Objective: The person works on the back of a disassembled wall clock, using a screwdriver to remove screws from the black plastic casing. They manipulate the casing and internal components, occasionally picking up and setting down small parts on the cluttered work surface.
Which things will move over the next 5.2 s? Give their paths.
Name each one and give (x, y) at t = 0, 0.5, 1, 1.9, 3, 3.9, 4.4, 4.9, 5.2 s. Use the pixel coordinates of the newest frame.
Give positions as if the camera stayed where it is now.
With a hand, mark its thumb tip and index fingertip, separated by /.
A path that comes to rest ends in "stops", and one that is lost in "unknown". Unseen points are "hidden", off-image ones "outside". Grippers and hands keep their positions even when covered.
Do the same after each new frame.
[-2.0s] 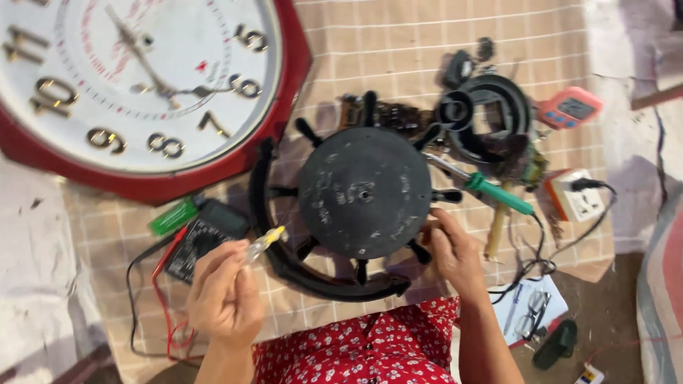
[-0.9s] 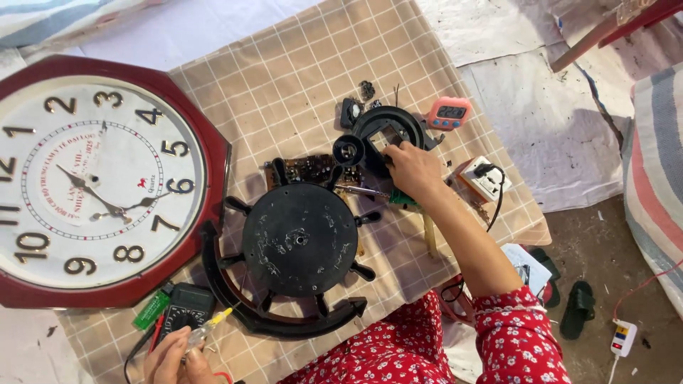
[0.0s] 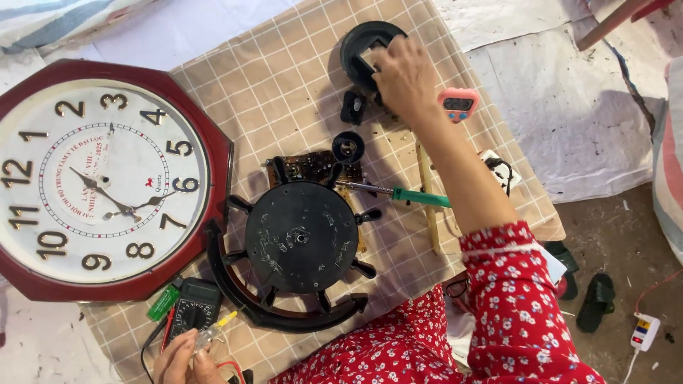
clear and yellow screwdriver: (213, 331) (230, 335) (238, 351) (248, 287) (260, 291) (256, 280) (247, 270) (285, 226) (282, 224)
black ship-wheel and anchor clock casing: (301, 238) (301, 238) (301, 238) (309, 238) (308, 234) (316, 255) stops
left hand: (198, 347)/(191, 339) (218, 356)/(208, 347) (222, 368)/(222, 355) (267, 281)/(260, 269) (273, 263)/(252, 260) (273, 269)/(254, 265) (266, 258)/(249, 248) (299, 219)/(285, 203) (296, 220)/(282, 202)
right hand: (377, 73)/(378, 58) (380, 105)/(373, 101) (369, 102)/(369, 102) (442, 178)/(437, 174) (364, 211)/(362, 207) (378, 259)/(376, 257) (387, 274)/(384, 272) (369, 293)/(368, 291) (373, 286)/(371, 283)

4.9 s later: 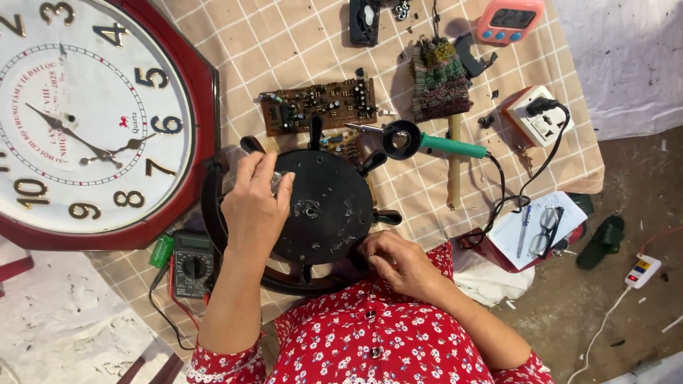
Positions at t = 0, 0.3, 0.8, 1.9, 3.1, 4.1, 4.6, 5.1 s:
clear and yellow screwdriver: (276, 182) (274, 179) (264, 191) (285, 177) (305, 179) (339, 236) (360, 152) (321, 108)
left hand: (292, 175)/(275, 155) (289, 175)/(273, 153) (287, 178)/(288, 173) (310, 182)/(308, 173) (314, 169)/(318, 156) (365, 268)/(356, 193) (262, 284)/(264, 269) (267, 301)/(266, 286)
right hand: (370, 257)/(369, 255) (375, 250)/(372, 246) (374, 210)/(370, 204) (327, 168)/(315, 162) (389, 190)/(380, 188) (325, 242)/(327, 228) (347, 152)/(344, 147) (307, 123)/(307, 128)

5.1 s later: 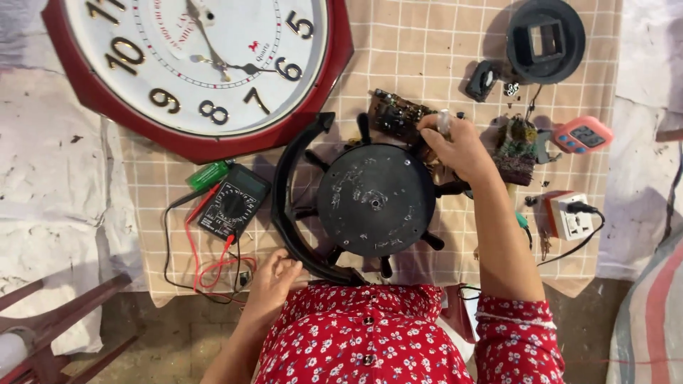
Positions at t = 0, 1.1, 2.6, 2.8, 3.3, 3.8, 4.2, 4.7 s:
clear and yellow screwdriver: (444, 123) (460, 231) (440, 241) (442, 244) (504, 253) (497, 273) (418, 249) (424, 247)
left hand: (299, 264)/(292, 252) (304, 156)/(294, 126) (333, 217)/(315, 194) (334, 220)/(315, 194) (346, 191)/(335, 163) (348, 176)/(340, 153) stops
right hand: (426, 128)/(418, 132) (441, 229)/(438, 224) (432, 233)/(435, 218) (431, 239)/(434, 218) (489, 239)/(491, 227) (471, 265)/(473, 257) (407, 254)/(418, 257) (410, 249)/(417, 251)

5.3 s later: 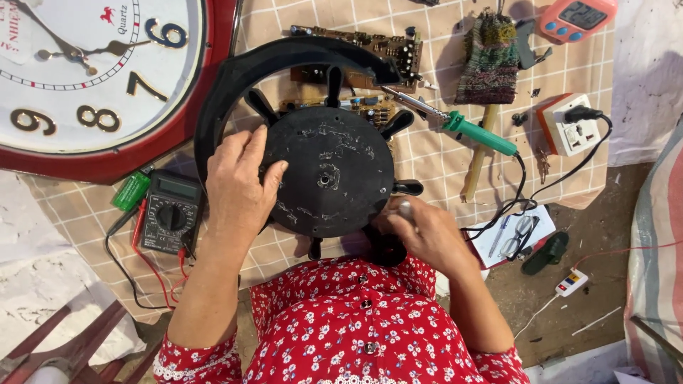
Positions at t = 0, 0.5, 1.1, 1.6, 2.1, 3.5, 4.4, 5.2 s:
clear and yellow screwdriver: (404, 210) (462, 235) (446, 222) (435, 224) (438, 222) (417, 218) (497, 236) (391, 209)
left hand: (286, 162)/(264, 128) (336, 239)/(343, 203) (335, 238)/(339, 206) (338, 238)/(340, 206) (342, 235)/(341, 207) (341, 235)/(339, 209) (266, 153)/(250, 137) (258, 157)/(250, 149)
right hand: (386, 218)/(388, 211) (462, 248)/(461, 216) (439, 230)/(437, 209) (422, 227)/(422, 209) (423, 230)/(427, 211) (393, 212)/(401, 206) (466, 223)/(460, 224) (379, 208)/(392, 211)

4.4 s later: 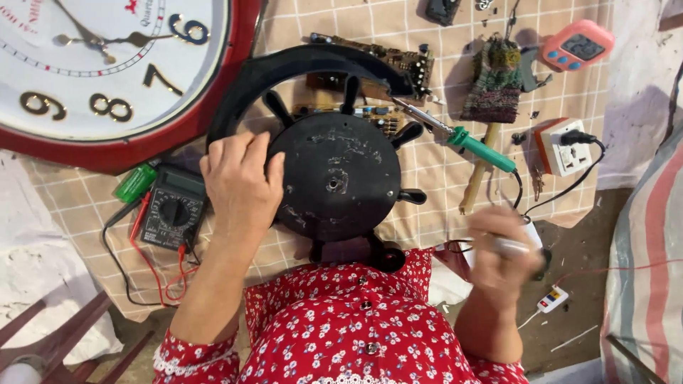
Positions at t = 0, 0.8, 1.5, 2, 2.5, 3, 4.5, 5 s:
clear and yellow screwdriver: (499, 245) (395, 216) (462, 230) (455, 235) (437, 224) hidden (401, 222) (402, 222)
left hand: (282, 151)/(267, 135) (273, 156)/(265, 146) (262, 157)/(256, 143) (368, 201)/(372, 188) (386, 191)/(393, 187) (449, 230)/(450, 217) (389, 143)/(389, 129) (386, 141)/(389, 136)
right hand: (471, 231)/(465, 232) (383, 214)/(395, 218) (441, 224)/(437, 220) (446, 247)/(442, 226) (419, 227)/(418, 211) (398, 226)/(402, 203) (405, 205)/(390, 194) (397, 209)/(389, 200)

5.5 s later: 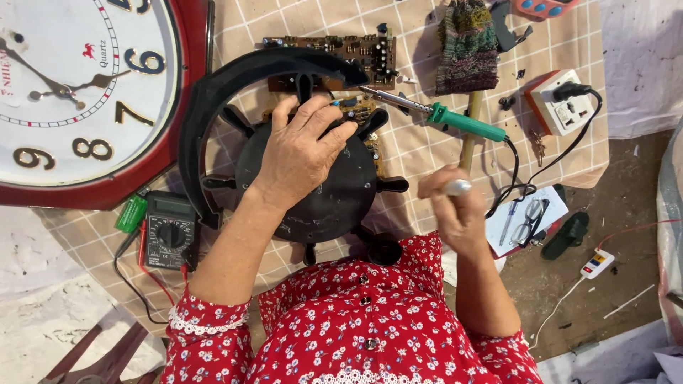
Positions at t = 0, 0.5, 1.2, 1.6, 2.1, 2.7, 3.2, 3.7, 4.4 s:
clear and yellow screwdriver: (454, 189) (446, 208) (400, 213) (393, 217) (395, 217) hidden hidden hidden hidden
left hand: (348, 136)/(351, 126) (348, 138)/(352, 129) (344, 137)/(347, 131) (344, 136)/(347, 130) (376, 217)/(382, 188) (406, 241)/(411, 227) (395, 234)/(415, 233) (393, 230)/(418, 227) (405, 228)/(418, 212)
right hand: (433, 191)/(424, 192) (418, 213)/(421, 210) (375, 208)/(375, 199) (368, 210)/(371, 204) (370, 204)/(378, 202) (378, 216)/(371, 198) (375, 221)/(366, 203) (385, 222)/(363, 202) (373, 210)/(376, 202)

